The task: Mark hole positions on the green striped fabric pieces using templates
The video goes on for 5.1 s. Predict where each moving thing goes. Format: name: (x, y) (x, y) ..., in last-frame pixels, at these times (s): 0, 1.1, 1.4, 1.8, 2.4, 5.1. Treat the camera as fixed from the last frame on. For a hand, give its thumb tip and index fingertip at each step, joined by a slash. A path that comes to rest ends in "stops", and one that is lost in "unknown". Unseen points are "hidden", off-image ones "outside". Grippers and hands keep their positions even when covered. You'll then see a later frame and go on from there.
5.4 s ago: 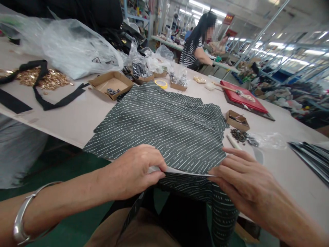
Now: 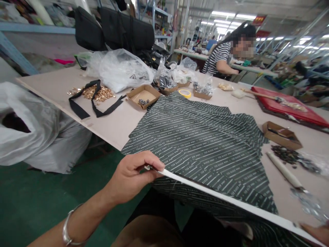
green striped fabric piece with pale backing: (216, 208) (196, 180) (195, 178) (190, 187) (196, 206) (179, 228)
long white template strip: (226, 199) (200, 194) (197, 189) (190, 176) (190, 173) (186, 208)
left hand: (161, 171)/(164, 171) (145, 161)/(148, 165) (148, 160)/(149, 159) (145, 155)/(147, 153) (144, 134)/(141, 126) unknown

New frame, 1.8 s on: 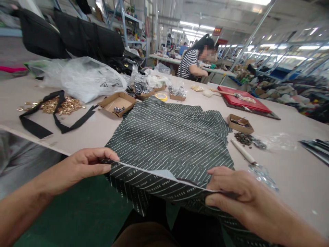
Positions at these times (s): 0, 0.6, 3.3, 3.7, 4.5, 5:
green striped fabric piece with pale backing: (162, 187) (165, 202) (152, 228) (153, 214) (155, 211) (155, 208)
long white template strip: (162, 176) (160, 173) (160, 207) (159, 187) (157, 183) (153, 179)
left hand: (117, 166)/(120, 163) (110, 146)/(110, 138) unknown
right hand: (206, 192)/(217, 208) (202, 192)/(212, 203) (213, 232)/(213, 225) (216, 216)/(224, 214) (220, 207)/(230, 210) (216, 205)/(213, 194)

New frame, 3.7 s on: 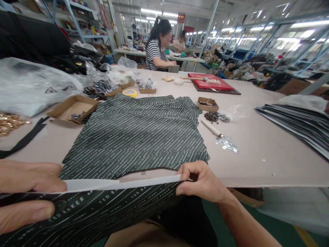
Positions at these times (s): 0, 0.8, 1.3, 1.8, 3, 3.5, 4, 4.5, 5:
green striped fabric piece with pale backing: (108, 213) (113, 207) (113, 203) (127, 148) (144, 140) (124, 114) (135, 142) (116, 139) (138, 142)
long white template strip: (116, 185) (114, 181) (109, 179) (140, 122) (148, 151) (137, 132) (148, 160) (140, 158) (149, 159)
right hand: (174, 191)/(185, 187) (177, 183)/(191, 181) (176, 182)/(176, 173) (199, 123)/(200, 122) (206, 155)/(203, 152) unknown

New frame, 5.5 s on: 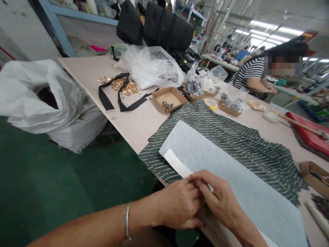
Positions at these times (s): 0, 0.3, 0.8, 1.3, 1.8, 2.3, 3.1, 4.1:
green striped fabric piece with pale backing: (229, 182) (229, 182) (211, 178) (212, 179) (214, 178) (218, 180) (222, 184) (232, 196)
long white template strip: (203, 187) (191, 190) (190, 193) (190, 191) (192, 192) (194, 194) (195, 197) (204, 205)
left hand: (203, 230)/(205, 201) (184, 210)/(186, 206) (153, 155)/(155, 149) (153, 155)/(155, 155) (154, 154)/(158, 155) (157, 154)/(156, 155) (158, 150)/(154, 157) (158, 150)/(153, 154)
right hand: (198, 181)/(187, 182) (188, 187)/(183, 186) (178, 188)/(172, 176) (177, 182)/(173, 169) (177, 182)/(171, 172) (180, 181)/(170, 173) (181, 179)/(174, 167) (180, 180)/(172, 170)

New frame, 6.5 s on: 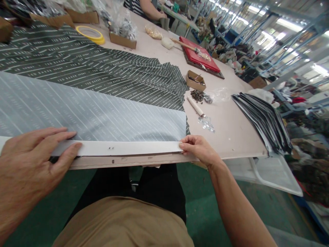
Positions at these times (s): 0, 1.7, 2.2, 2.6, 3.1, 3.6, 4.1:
green striped fabric piece with pale backing: (98, 118) (96, 117) (90, 119) (95, 120) (96, 119) (98, 121) (101, 122)
right hand: (178, 146)/(181, 147) (186, 146)/(182, 142) (178, 145)/(180, 149) (178, 147)/(188, 153) (177, 143)/(187, 149) (175, 142)/(181, 148) (175, 143)/(178, 146)

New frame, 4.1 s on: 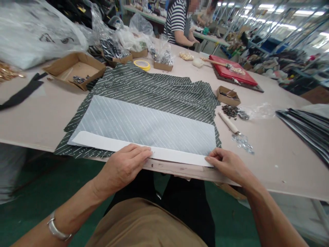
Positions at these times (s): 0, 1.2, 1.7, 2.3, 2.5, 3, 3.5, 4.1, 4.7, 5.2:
green striped fabric piece with pale backing: (149, 130) (142, 127) stops
white-handled hand tool: (229, 123) (229, 123) (229, 123) (229, 123) (229, 123) (229, 123) (229, 123) (224, 119) (190, 144) (178, 147)
small metal washer: hidden hidden (241, 142) (193, 151) (164, 150) (152, 151) (154, 150) (158, 149) stops
left hand: (146, 159)/(152, 154) (142, 164)/(157, 154) (146, 162)/(156, 154) (145, 161)/(154, 155) (146, 161)/(153, 156) (147, 161)/(152, 156) (146, 162)/(154, 155) (154, 158)/(161, 152) (157, 161)/(161, 154) (157, 160)/(161, 153)
right hand: (208, 158)/(209, 161) (241, 148)/(236, 146) (244, 145)/(240, 145) (193, 147)/(191, 153) (168, 149)/(165, 152) (156, 151)/(153, 156) (157, 148)/(154, 151) (225, 121)/(224, 117) (205, 128)/(204, 132) (198, 126)/(189, 138)

